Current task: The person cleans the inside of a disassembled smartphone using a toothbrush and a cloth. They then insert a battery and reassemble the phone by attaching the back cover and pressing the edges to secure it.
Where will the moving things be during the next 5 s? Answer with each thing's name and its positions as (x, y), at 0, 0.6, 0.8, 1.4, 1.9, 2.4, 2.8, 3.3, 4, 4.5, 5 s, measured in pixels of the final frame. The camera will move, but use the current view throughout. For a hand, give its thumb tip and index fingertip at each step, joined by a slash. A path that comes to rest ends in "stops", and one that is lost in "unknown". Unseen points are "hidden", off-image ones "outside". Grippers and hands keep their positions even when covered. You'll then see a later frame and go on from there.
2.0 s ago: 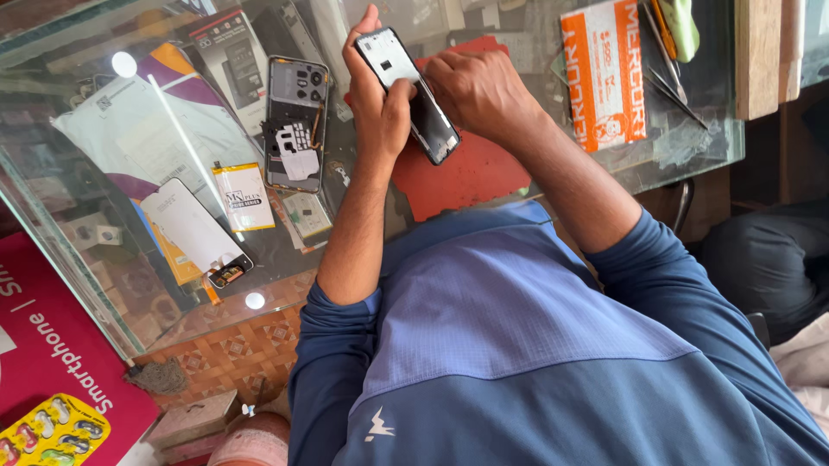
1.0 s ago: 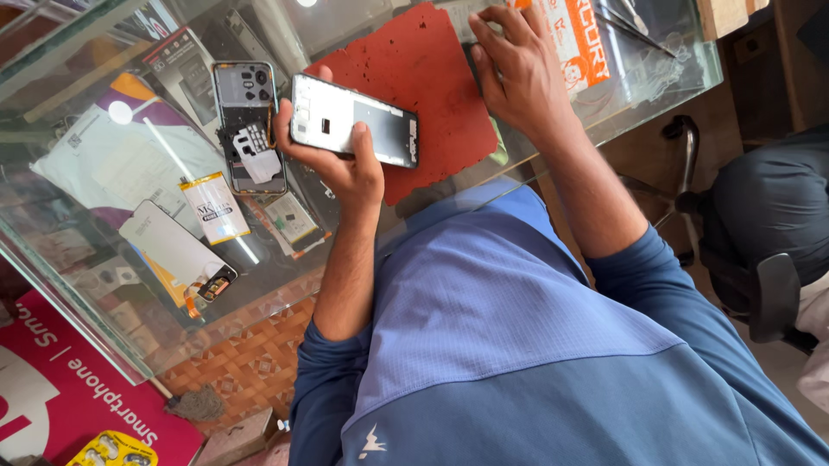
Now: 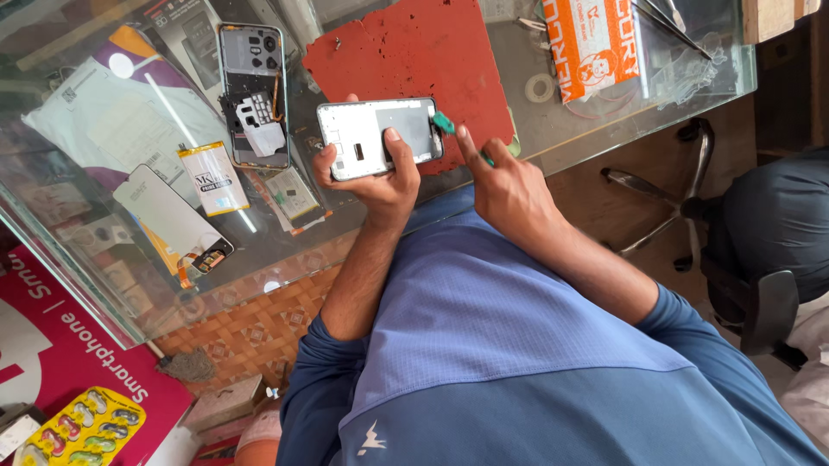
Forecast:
black and silver phone midframe: (380, 136) (380, 138) (381, 138) (381, 127) (371, 100) (380, 106) (407, 126) (405, 123) (413, 156) (403, 163) (406, 148)
green toothbrush: (479, 150) (473, 132) (487, 184) (497, 139) (452, 113) (470, 141) (444, 94) (416, 100) (475, 68) (495, 125) (514, 116)
left hand: (392, 131)/(338, 135) (390, 133)/(342, 144) (391, 133)/(346, 147) (383, 125)/(318, 114) (374, 101)/(309, 55) (382, 103)/(322, 51) (408, 123)/(372, 60) (409, 115)/(371, 58) (416, 131)/(417, 87) (413, 134)/(421, 128) (409, 120)/(413, 92)
right hand: (482, 167)/(462, 120) (476, 159)/(458, 108) (487, 200)/(470, 154) (491, 161)/(478, 114) (469, 150)/(438, 99) (478, 166)/(451, 114) (447, 123)/(425, 65) (435, 123)/(397, 74) (486, 93)/(455, 41) (498, 133)/(457, 104) (517, 140)/(484, 97)

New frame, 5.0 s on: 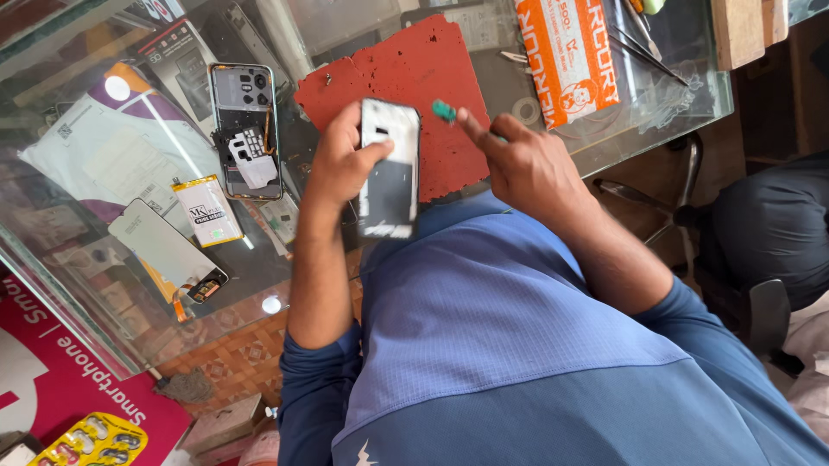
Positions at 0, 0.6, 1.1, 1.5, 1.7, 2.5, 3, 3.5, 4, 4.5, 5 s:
black and silver phone midframe: (389, 168) (396, 150) (377, 134) (369, 131) (362, 132) (380, 127) (402, 149) (404, 147) (401, 143) (399, 134) (388, 127)
green toothbrush: (488, 133) (477, 193) (489, 190) (470, 200) (470, 193) (470, 120) (418, 70) (427, 109) (448, 124) (508, 185) (460, 241)
left hand: (389, 141)/(391, 115) (384, 130)/(360, 88) (364, 125)/(328, 86) (355, 129)/(308, 99) (348, 134)/(296, 116) (357, 163)/(346, 124) (389, 116)/(380, 98) (385, 107)/(369, 91) (385, 109)/(372, 93) (375, 106)/(364, 93) (362, 108)/(342, 88)
right hand: (494, 155)/(458, 117) (485, 210)/(451, 167) (493, 216)/(463, 174) (482, 211)/(453, 166) (475, 216)/(447, 169) (454, 120)/(455, 119) (415, 89)/(412, 73) (438, 133)/(405, 90) (455, 147)/(422, 97) (514, 214)/(491, 168) (470, 243)/(437, 215)

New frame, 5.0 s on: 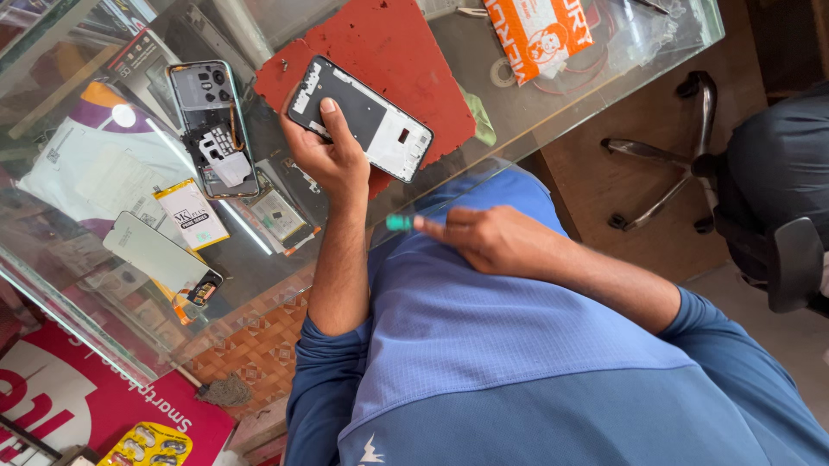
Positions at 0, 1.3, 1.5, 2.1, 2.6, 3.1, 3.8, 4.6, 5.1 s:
black and silver phone midframe: (359, 119) (377, 140) (378, 139) (374, 130) (378, 130) (377, 130) (380, 131) (380, 129) (359, 104)
green toothbrush: (447, 229) (454, 109) (454, 109) (465, 39) (404, 32) stops
small thin pick stick: (474, 12) hidden hidden hidden (368, 64) hidden hidden hidden hidden
left hand: (327, 103)/(305, 84) (356, 99)/(347, 82) (357, 99)/(348, 81) (355, 90)/(348, 78) (355, 87)/(342, 69) (355, 89)/(345, 73) (360, 90)/(351, 75) (357, 90)/(350, 76) (336, 78)/(320, 54)
right hand: (456, 231)/(417, 206) (422, 36)/(406, 11) (437, 51)/(413, 14) (459, 38)/(463, 28) (384, 69)/(369, 38) (423, 34)/(419, 21) (372, 67)/(376, 58) (386, 80)/(392, 75) (436, 136)/(441, 128)

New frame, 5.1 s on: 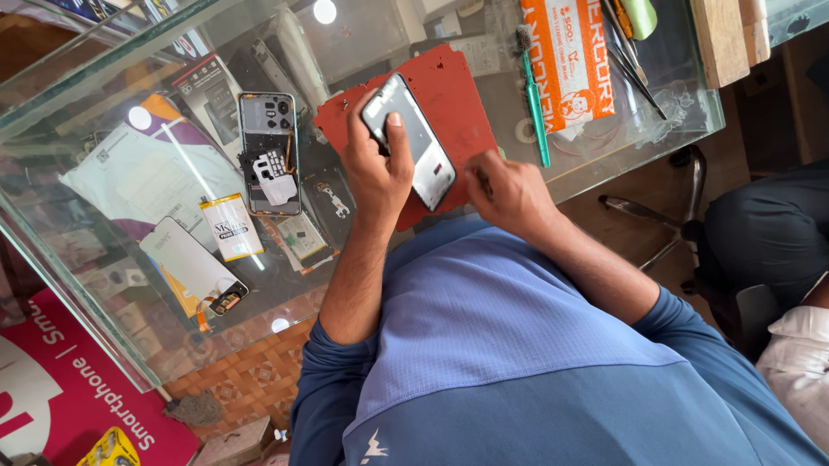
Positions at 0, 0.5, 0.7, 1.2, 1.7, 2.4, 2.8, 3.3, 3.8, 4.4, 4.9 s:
black and silver phone midframe: (408, 141) (428, 170) (428, 169) (428, 170) (426, 171) (432, 167) (428, 167) (399, 134) (397, 138) stops
left hand: (393, 117)/(380, 95) (419, 126)/(415, 120) (418, 125)/(413, 123) (419, 126)/(415, 124) (418, 126)/(414, 121) (425, 127)/(421, 123) (422, 127)/(419, 118) (388, 129)/(342, 112) (381, 130)/(341, 113) (392, 140)/(350, 130) (389, 137)/(343, 123)
right hand: (470, 177)/(476, 170) (441, 118)/(444, 111) (441, 119)/(444, 111) (442, 125)/(443, 112) (449, 132)/(446, 117) (459, 183)/(469, 181) (467, 228)/(469, 221) (466, 126)/(475, 121) (459, 138)/(466, 136) (459, 143)/(466, 137) (452, 156)/(459, 154)

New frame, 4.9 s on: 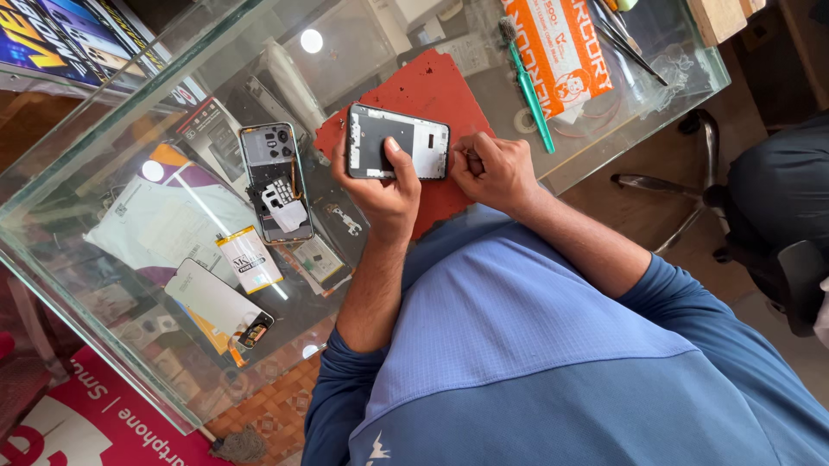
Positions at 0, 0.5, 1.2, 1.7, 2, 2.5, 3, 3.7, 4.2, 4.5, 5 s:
black and silver phone midframe: (398, 145) (412, 166) (420, 162) (421, 162) (420, 162) (421, 164) (403, 145) (395, 154) (395, 159) (400, 162) (377, 135)
small thin pick stick: hidden hidden hidden hidden hidden hidden hidden hidden (445, 143) (455, 143) (473, 144)
left hand: (391, 142)/(344, 135) (406, 129)/(397, 114) (412, 127)/(400, 114) (412, 127)/(400, 114) (411, 126)/(400, 115) (412, 127)/(401, 118) (387, 118)/(377, 109) (387, 150)/(357, 146) (389, 156)/(367, 164) (398, 160)/(371, 167) (377, 157)/(361, 153)
right hand: (457, 152)/(463, 149) (466, 122)/(469, 115) (424, 109)/(427, 100) (423, 109)/(425, 100) (420, 110)/(421, 98) (428, 115)/(430, 100) (453, 165)/(460, 163) (462, 165)/(468, 156) (445, 149)/(451, 144) (444, 169)/(450, 163) (478, 150)/(480, 142)

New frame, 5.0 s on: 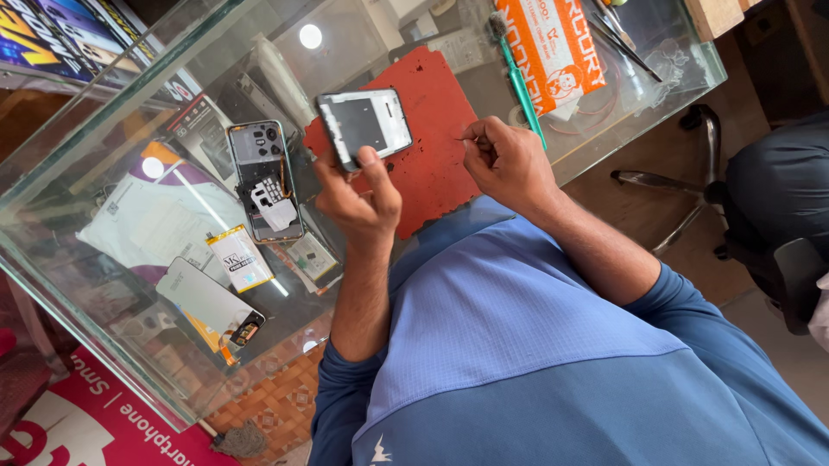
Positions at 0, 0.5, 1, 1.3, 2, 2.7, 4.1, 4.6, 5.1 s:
black and silver phone midframe: (365, 127) (360, 150) (398, 141) (393, 159) (398, 153) (396, 154) (371, 149) stops
green toothbrush: (521, 84) (521, 84) (521, 84) (521, 84) (521, 84) (521, 84) (521, 84) (522, 70) (460, 145)
small thin pick stick: (464, 137) (423, 175) hidden hidden hidden hidden hidden (464, 45) (464, 45)
left hand: (365, 149)/(350, 144) (358, 180)/(361, 160) (368, 181)/(392, 174) (390, 165)/(362, 127) (400, 160)/(370, 128) (403, 158)/(389, 151) (384, 154)/(359, 140) (384, 145)/(354, 130) (388, 145)/(342, 118)
right hand: (469, 143)/(471, 135) (434, 168)/(427, 169) (431, 128)/(428, 135) (432, 133)/(435, 130) (411, 98)/(414, 92) (414, 130)/(426, 126) (466, 103)/(465, 102) (521, 101)/(536, 92) (479, 172)/(452, 126)

